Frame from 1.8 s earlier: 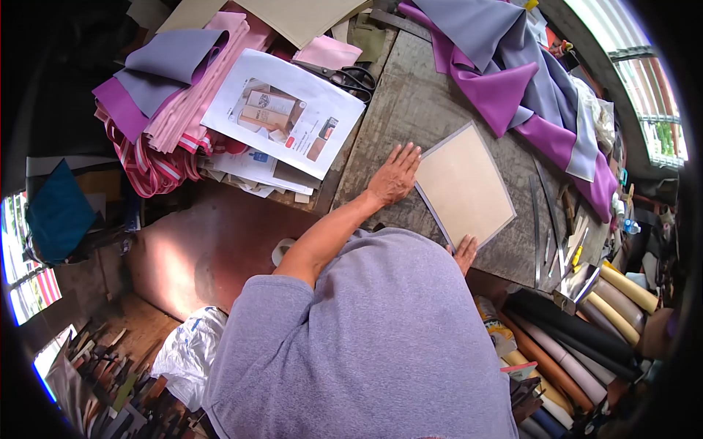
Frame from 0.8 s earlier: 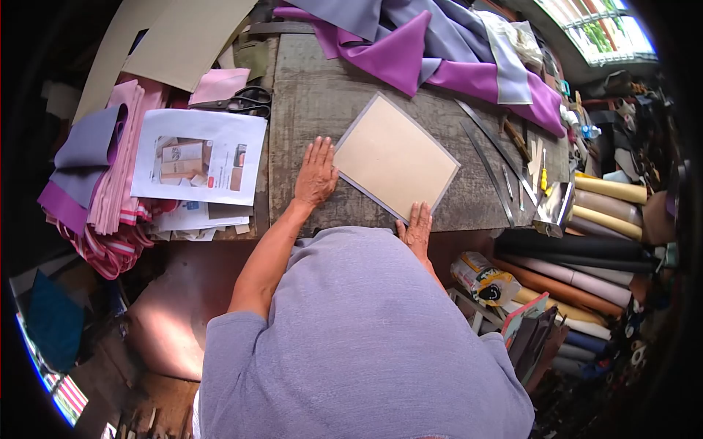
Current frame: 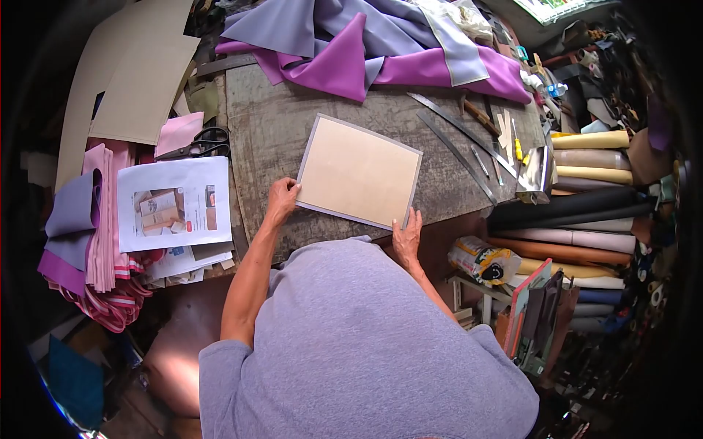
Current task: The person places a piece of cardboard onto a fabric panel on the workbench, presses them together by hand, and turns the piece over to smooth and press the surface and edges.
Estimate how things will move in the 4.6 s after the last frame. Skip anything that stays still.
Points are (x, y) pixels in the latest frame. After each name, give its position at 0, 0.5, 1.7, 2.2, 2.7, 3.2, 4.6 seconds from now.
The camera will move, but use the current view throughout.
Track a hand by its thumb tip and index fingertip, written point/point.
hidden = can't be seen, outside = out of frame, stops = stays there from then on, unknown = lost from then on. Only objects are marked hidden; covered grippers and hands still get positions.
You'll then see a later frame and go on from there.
left hand: (300, 184)/(298, 186) (300, 193)/(302, 196) (295, 199)/(296, 192) stops

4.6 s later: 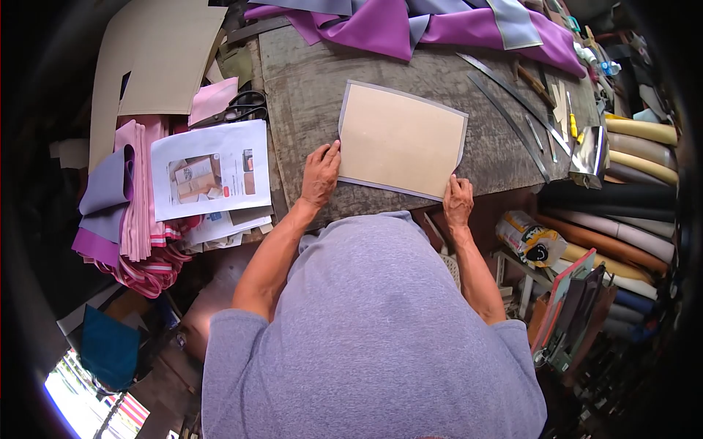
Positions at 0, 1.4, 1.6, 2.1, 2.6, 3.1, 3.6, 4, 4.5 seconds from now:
left hand: (335, 164)/(338, 150) (333, 166)/(337, 152) (336, 164)/(337, 149) (342, 135)/(337, 124) (343, 133)/(343, 127) stops

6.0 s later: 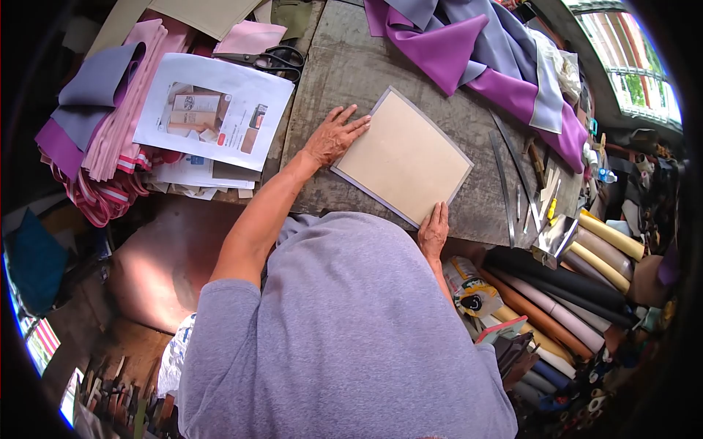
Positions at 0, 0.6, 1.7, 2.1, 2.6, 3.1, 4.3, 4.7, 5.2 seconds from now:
purple fabric panel with beige cardboard backing: (404, 157) (404, 157) (404, 157) (404, 157) (405, 165) (442, 160) (448, 154) (463, 125) (466, 117)
left hand: (352, 137)/(367, 123) (351, 136)/(364, 124) (356, 137)/(365, 124) (396, 156)/(406, 132) (397, 168)/(408, 142) (433, 145)/(427, 132) (400, 116)/(408, 106) (377, 33)/(353, 11) (423, 128)/(421, 89)
right hand: (428, 217)/(438, 203) (425, 218)/(439, 203) (375, 285)/(377, 282) (438, 260)/(442, 255) (462, 183)/(463, 181) (527, 229)/(538, 214) (509, 211)/(513, 201) (509, 214)/(512, 206) (556, 248)/(548, 198)

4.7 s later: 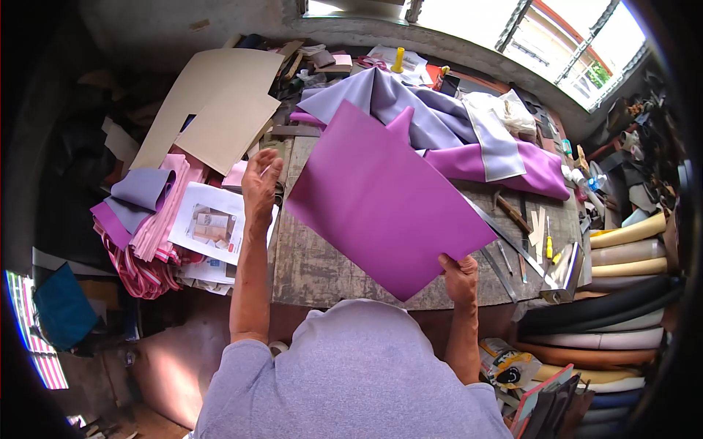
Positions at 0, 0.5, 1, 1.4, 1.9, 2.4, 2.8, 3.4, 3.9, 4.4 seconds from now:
purple fabric panel with beige cardboard backing: (384, 203) (382, 196) (394, 222) (396, 222) (390, 223) (373, 235) (357, 256) stops
left hand: (284, 162)/(277, 151) (326, 210)/(322, 187) (349, 217)/(346, 198) (347, 209)/(348, 201) (344, 199)/(348, 196) (334, 220)/(336, 221) (322, 247)/(314, 244) (352, 248)/(340, 227) (344, 243)/(331, 222) (357, 233)/(350, 210)
right hand: (441, 256)/(439, 248) (480, 260)/(462, 225) (444, 232)/(441, 216) (449, 226)/(444, 218) (445, 222)/(439, 218) (416, 230)/(414, 228) (401, 250)/(405, 241) (371, 256)/(374, 238) (353, 242)/(353, 223) (358, 224)/(357, 204)

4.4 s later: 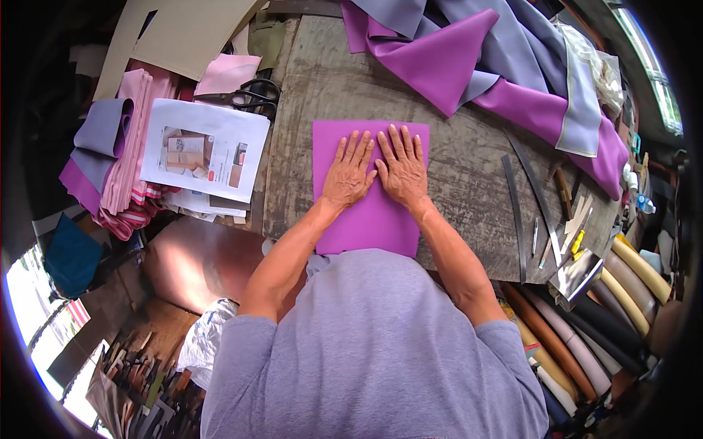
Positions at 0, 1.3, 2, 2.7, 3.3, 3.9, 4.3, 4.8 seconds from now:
left hand: (375, 171)/(370, 138) (382, 159)/(378, 128) (377, 160)/(374, 129) (346, 160)/(339, 128) (347, 236)/(335, 207) (345, 236)/(334, 210) (319, 196)/(306, 180) (318, 189)/(318, 187)
right hand: (378, 161)/(382, 133) (389, 149)/(401, 122) (389, 150)/(404, 123) (339, 265)/(328, 244) (380, 199)/(389, 174) (395, 240)/(401, 218) (394, 241)/(402, 219) (431, 250)/(452, 239)

